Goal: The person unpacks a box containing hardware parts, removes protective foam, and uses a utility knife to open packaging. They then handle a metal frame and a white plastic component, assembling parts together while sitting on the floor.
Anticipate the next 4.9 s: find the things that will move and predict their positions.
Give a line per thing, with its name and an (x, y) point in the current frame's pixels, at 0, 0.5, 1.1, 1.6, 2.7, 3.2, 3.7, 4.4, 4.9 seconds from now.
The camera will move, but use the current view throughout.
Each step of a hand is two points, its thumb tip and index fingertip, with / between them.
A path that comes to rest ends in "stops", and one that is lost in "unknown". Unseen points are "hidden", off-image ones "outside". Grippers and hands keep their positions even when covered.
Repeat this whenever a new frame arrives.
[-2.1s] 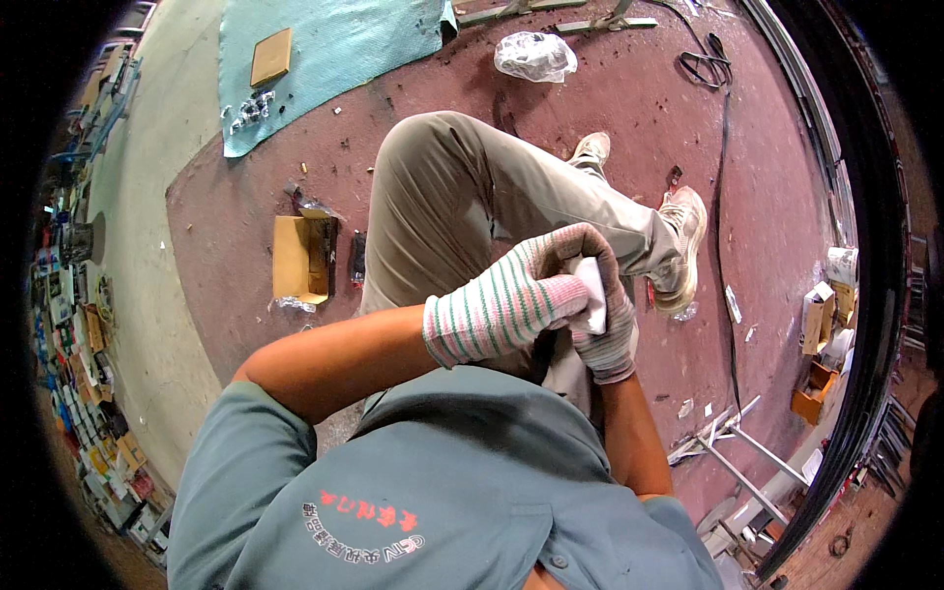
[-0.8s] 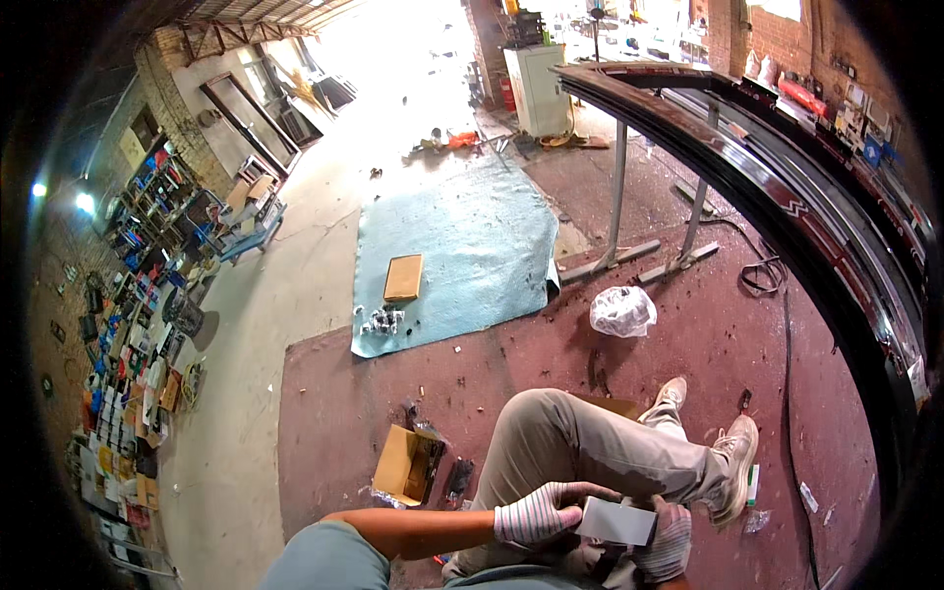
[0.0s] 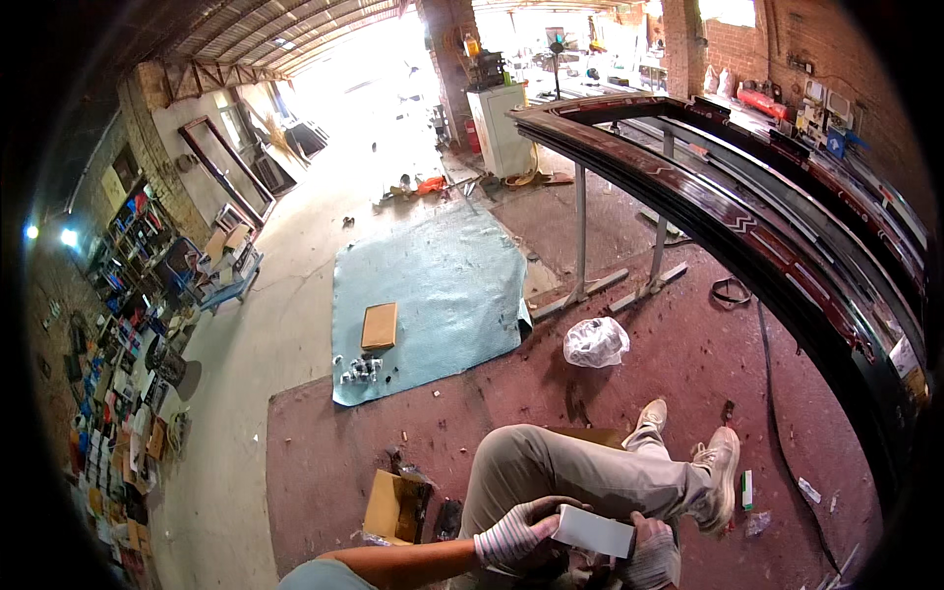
small white cardboard box: (594, 532) (582, 541) (572, 550) (595, 523) (569, 540) (573, 538) (593, 560) (590, 543) (592, 564)
left hand: (566, 519)/(581, 505) (550, 538)/(571, 522) (541, 552)/(557, 532) (567, 513)/(581, 493) (531, 518)/(575, 520) (533, 521)/(552, 509) (558, 545)/(592, 535) (566, 512)/(585, 500) (581, 542)/(594, 532)
right hand: (621, 545)/(637, 514) (630, 538)/(627, 517) (619, 552)/(620, 523) (615, 545)/(630, 517) (579, 563)/(597, 540) (587, 560)/(599, 533) (592, 585)/(586, 570) (588, 579)/(584, 567) outside/(590, 588)

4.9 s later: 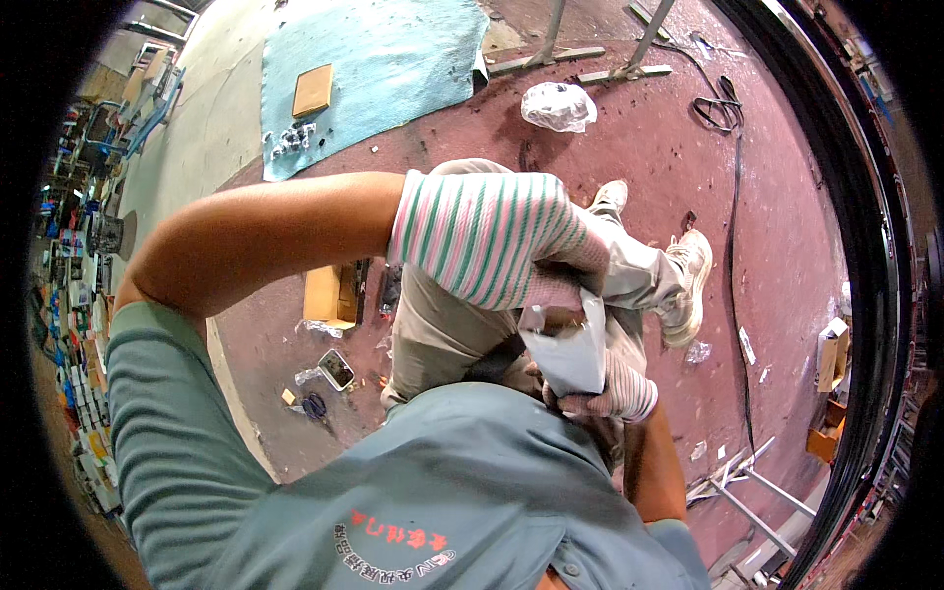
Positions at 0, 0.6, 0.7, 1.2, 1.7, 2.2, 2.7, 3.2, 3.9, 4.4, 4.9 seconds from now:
small white cardboard box: (568, 351) (580, 308) (579, 306) (572, 308) (581, 322) (622, 287) (599, 289) (591, 290) (583, 283) (581, 237) (587, 301)
left hand: (569, 314)/(584, 301) (529, 265)/(554, 249) (526, 271)/(556, 258) (527, 268)/(550, 254) (540, 274)/(563, 266) (599, 283)/(604, 246) (577, 273)/(574, 247) (572, 285)/(584, 239) (561, 261)/(564, 249) (618, 287)/(605, 239) (572, 341)/(589, 260)
right hand: (561, 406)/(556, 383) (579, 337)/(582, 305) (585, 333)/(593, 294) (588, 336)/(605, 293) (585, 351)/(593, 305) (598, 327)/(608, 293) (602, 328)/(617, 290) (589, 333)/(600, 302) (562, 325)/(581, 294) (557, 329)/(583, 284) (632, 338)/(646, 312)

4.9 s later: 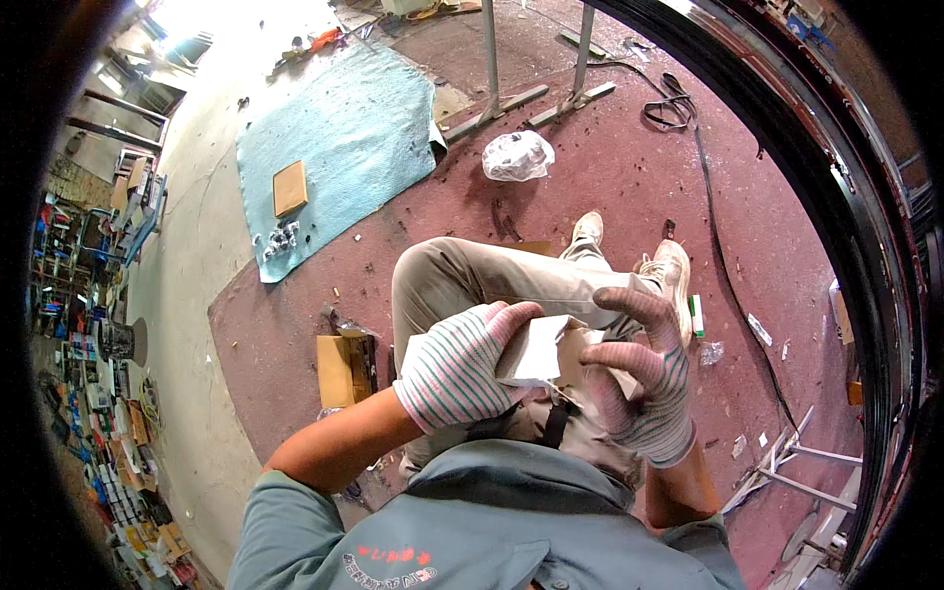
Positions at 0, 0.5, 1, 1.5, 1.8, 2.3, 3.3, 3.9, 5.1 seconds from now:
small white cardboard box: (538, 351) (471, 352) (492, 370) (320, 200) (306, 311) (387, 316) (454, 396) (465, 426) (377, 417)
left hand: (541, 387)/(538, 311) (519, 380)/(520, 334) (491, 404)/(486, 364) (308, 256)/(308, 241) (299, 340)/(293, 336) (364, 349)/(375, 299) (444, 414)/(490, 381) (466, 439)/(491, 430) (394, 356)/(380, 341)
right hand: (584, 374)/(586, 349) (572, 355)/(576, 339) (547, 352)/(551, 347) (550, 337)/(548, 339) (545, 346)/(544, 346) (506, 332)/(508, 326) (516, 392)/(513, 376) (541, 412)/(537, 398) (643, 331)/(653, 299)

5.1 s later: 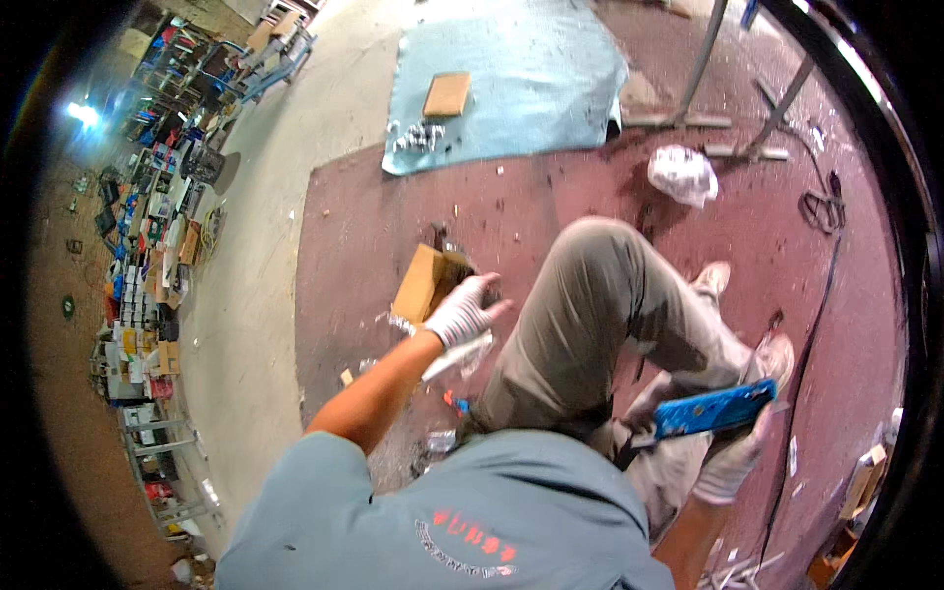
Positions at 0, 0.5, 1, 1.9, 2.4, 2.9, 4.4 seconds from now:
metal mortise lock body: (714, 409) (671, 394) (672, 394) (674, 396) (648, 328) (629, 275) (665, 332)
blue protective film: (714, 409) (671, 394) (677, 392) (674, 396) (649, 414) (646, 482) hidden
left hand: (511, 307)/(503, 285) (678, 371)/(666, 415) (668, 374)/(647, 414) (674, 340)/(692, 386) (634, 266)/(676, 310) (600, 221)/(660, 258) (645, 277)/(688, 320)
right hand: (749, 417)/(766, 393) (710, 371)/(749, 339) (732, 388)/(740, 363) (702, 404)/(727, 383) (664, 482)/(677, 473) (659, 456)/(684, 442) (638, 409)/(649, 394)

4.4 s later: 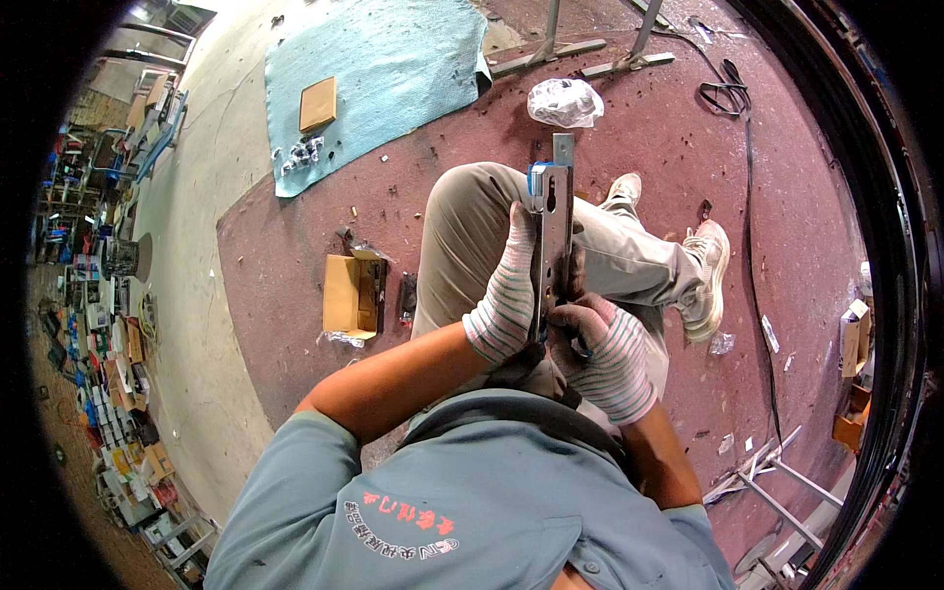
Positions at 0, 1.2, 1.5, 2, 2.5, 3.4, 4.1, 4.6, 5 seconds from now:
metal mortise lock body: (550, 248) (554, 251) (542, 240) (534, 242) (554, 279) (593, 310) (591, 283) (557, 227) (521, 187)
blue protective film: hidden (584, 346) (601, 350) (604, 351) (621, 343) hidden hidden hidden hidden
blue protective film: hidden hidden hidden hidden (556, 287) (600, 302) (581, 310) (563, 317) (568, 331)
left hand: (504, 202)/(575, 229) (514, 198)/(574, 230) (495, 181)/(569, 213) (487, 180)/(558, 209) (577, 244)/(581, 256) (604, 345)/(624, 295) (554, 217)/(611, 260) (504, 142)/(577, 191) (460, 115)/(536, 149)
right hand: (555, 335)/(556, 316) (560, 339)/(566, 317) (579, 344)/(584, 327) (581, 340)/(585, 326) (626, 323)/(641, 311) (625, 302)/(631, 282) (596, 346)/(597, 334) (577, 391)/(578, 377) (587, 427)/(581, 415)

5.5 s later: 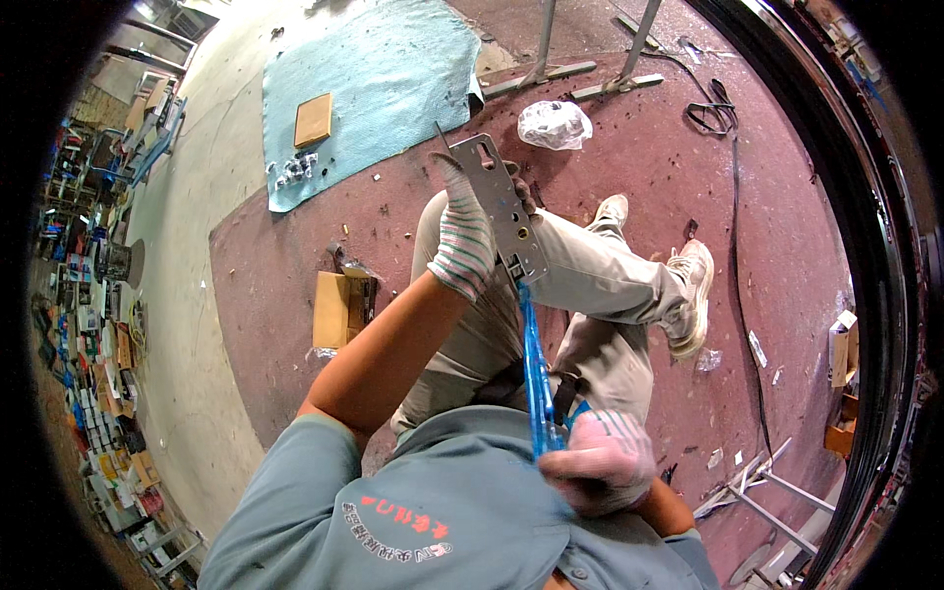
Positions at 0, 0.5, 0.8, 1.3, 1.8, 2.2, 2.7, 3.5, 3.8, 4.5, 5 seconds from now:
metal mortise lock body: (499, 209) (491, 219) (500, 248) (552, 285) (623, 294) (666, 295) (693, 302) (775, 369) (774, 378) (677, 333) (651, 367)
blue protective film: (578, 413) (635, 428) (653, 432) (653, 432) (653, 432) (653, 432) (653, 432) (653, 432) (653, 432) (653, 432) hidden
blue protective film: (537, 376) (723, 395) (671, 455) (631, 496) stops
left hand: (433, 155)/(514, 170) (450, 170)/(496, 180) (467, 181)/(515, 203) (529, 211)/(577, 239) (643, 259)/(658, 266) (669, 257)/(683, 267) (675, 259)/(682, 268) (729, 353)/(748, 305) (717, 362)/(761, 299) (640, 245)/(638, 269) (674, 284)/(665, 303)
right hand: (543, 479)/(535, 464) (766, 360)/(770, 362) (695, 416)/(697, 416) (720, 400)/(721, 396) (580, 368)/(596, 315) (613, 372)/(652, 326) (676, 368)/(735, 319) (776, 388)/(783, 334) (771, 409)/(791, 342) (750, 372)/(734, 330) (715, 344)/(657, 335)

